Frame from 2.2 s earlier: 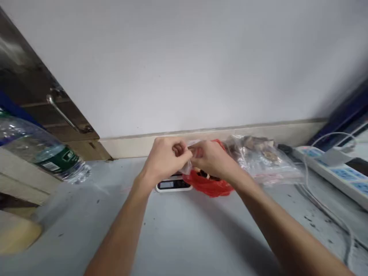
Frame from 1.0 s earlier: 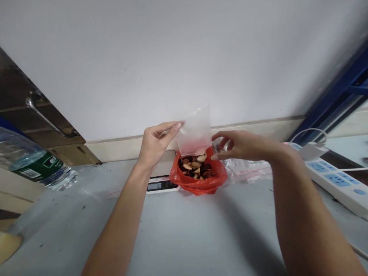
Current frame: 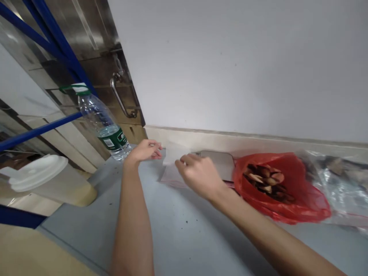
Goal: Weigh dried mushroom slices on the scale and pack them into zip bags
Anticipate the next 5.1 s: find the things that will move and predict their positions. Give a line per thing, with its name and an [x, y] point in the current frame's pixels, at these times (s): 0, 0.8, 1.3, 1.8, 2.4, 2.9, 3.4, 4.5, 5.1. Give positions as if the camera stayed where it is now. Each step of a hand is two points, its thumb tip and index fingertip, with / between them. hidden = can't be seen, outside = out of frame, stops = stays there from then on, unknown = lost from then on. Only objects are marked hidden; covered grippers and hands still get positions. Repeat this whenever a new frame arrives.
clear zip bag: [175, 166] [184, 169] [200, 172] [200, 172] [200, 172] [200, 172] [200, 172] [200, 172] hidden
clear zip bag: [345, 184] [345, 184] [360, 182] outside outside outside outside [263, 167] [271, 162]
left hand: [167, 146]/[161, 150] [190, 164]/[189, 157] [208, 155]/[205, 145] [296, 179]/[294, 187] [305, 152]/[295, 156] [296, 150]/[290, 151] [301, 153]/[292, 149] [268, 172]/[259, 180] [255, 155]/[253, 166]
right hand: [186, 166]/[178, 170] [182, 187]/[171, 186] [290, 165]/[267, 159] unknown

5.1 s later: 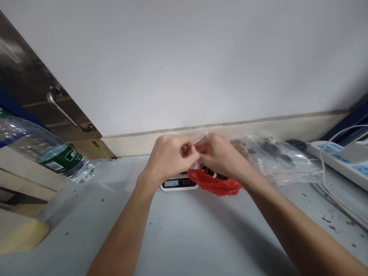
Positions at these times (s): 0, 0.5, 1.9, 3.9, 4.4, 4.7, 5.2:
clear zip bag: [194, 152] [207, 134] [130, 174] [145, 174] stops
clear zip bag: [279, 157] hidden hidden [250, 140] [195, 148] [190, 152] [191, 158]
left hand: [187, 148]/[187, 158] [182, 126]/[174, 121] [134, 161]/[128, 167] [213, 141]/[212, 131] [175, 128]/[169, 133] [168, 133]/[166, 132] [200, 161]/[198, 171]
right hand: [199, 154]/[195, 158] [216, 156]/[205, 141] [134, 191]/[136, 193] [247, 134]/[247, 125] [213, 133]/[217, 149] [203, 158]/[214, 161] [190, 159]/[206, 161]

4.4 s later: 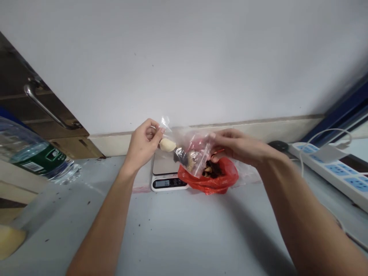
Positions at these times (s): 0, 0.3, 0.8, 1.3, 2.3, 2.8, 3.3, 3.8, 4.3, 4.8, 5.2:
clear zip bag: [185, 149] [178, 154] [179, 160] [179, 153] [195, 144] [206, 131] [167, 140] [108, 178] [121, 177] [132, 178] [130, 176]
left hand: [166, 128]/[160, 133] [159, 133]/[157, 131] [191, 161]/[189, 171] [172, 150]/[173, 156] [174, 132]/[167, 125] [183, 126]/[174, 118] [161, 122]/[157, 132] [113, 153]/[105, 165] [133, 169]/[140, 163] [146, 173]/[146, 153] [174, 150]/[179, 142]
right hand: [203, 134]/[207, 150] [192, 159]/[204, 162] [180, 160]/[196, 162] [196, 156]/[204, 155] [222, 164]/[218, 171] [215, 149]/[219, 147] [186, 146]/[192, 144] [129, 161]/[123, 164] [129, 194]/[128, 195] [145, 197]/[138, 199] [228, 140]/[225, 138]

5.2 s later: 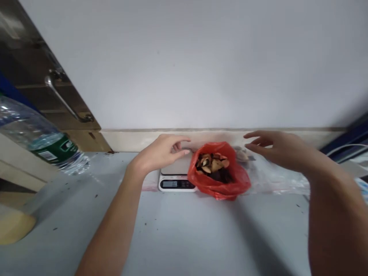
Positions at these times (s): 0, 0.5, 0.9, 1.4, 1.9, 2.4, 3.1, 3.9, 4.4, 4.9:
clear zip bag: [253, 165] [264, 158] [240, 155] [193, 156] [195, 161] [194, 161] [195, 158] [203, 150] [207, 142] [221, 139]
left hand: [188, 151]/[192, 144] [212, 155]/[215, 157] [208, 131]/[201, 122] [174, 133]/[174, 129] [203, 162]/[200, 173] [202, 162]/[200, 170] [197, 158]/[195, 165] [199, 145]/[199, 151] [193, 128]/[183, 121] [215, 124]/[214, 123]
right hand: [243, 146]/[239, 143] [268, 143]/[268, 137] [244, 130]/[249, 117] [210, 163]/[221, 168] [198, 159]/[210, 163] [202, 161]/[206, 157] [205, 158]/[211, 149] [209, 158]/[204, 157] [226, 158]/[217, 138] unknown

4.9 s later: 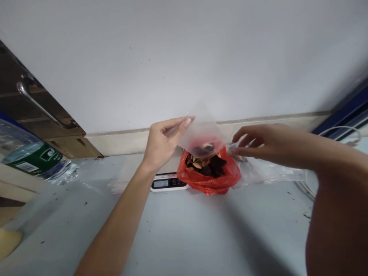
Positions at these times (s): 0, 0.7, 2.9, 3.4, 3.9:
clear zip bag: [201, 134] [158, 127] [129, 175] stops
left hand: [193, 119]/[194, 119] [129, 120]/[129, 114] [206, 161]/[210, 161] [199, 154]/[203, 156] [192, 145]/[197, 141]

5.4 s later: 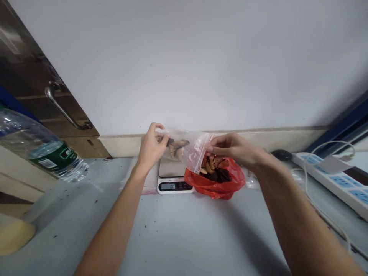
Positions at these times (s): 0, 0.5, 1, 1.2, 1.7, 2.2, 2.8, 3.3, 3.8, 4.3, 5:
clear zip bag: [185, 149] [192, 155] [190, 155] [191, 156] [193, 151] [196, 142] [201, 146] [211, 136] [185, 133] [134, 175] [143, 178]
left hand: [170, 135]/[165, 131] [199, 157]/[195, 162] [194, 156]/[196, 162] [192, 158]/[195, 165] [184, 146]/[184, 151] [172, 130]/[171, 123] [195, 131]/[185, 131] [192, 117]/[187, 120] [160, 114]/[158, 116] [125, 157]/[118, 160] [149, 179]/[155, 162]
right hand: [200, 154]/[211, 158] [196, 151]/[201, 153] [192, 159]/[203, 152] [195, 157]/[204, 152] [212, 145]/[210, 144] [199, 156]/[198, 124] [246, 162]/[255, 176] [227, 163]/[221, 145] [195, 164]/[192, 154] [146, 172]/[136, 172] [141, 201]/[137, 200]

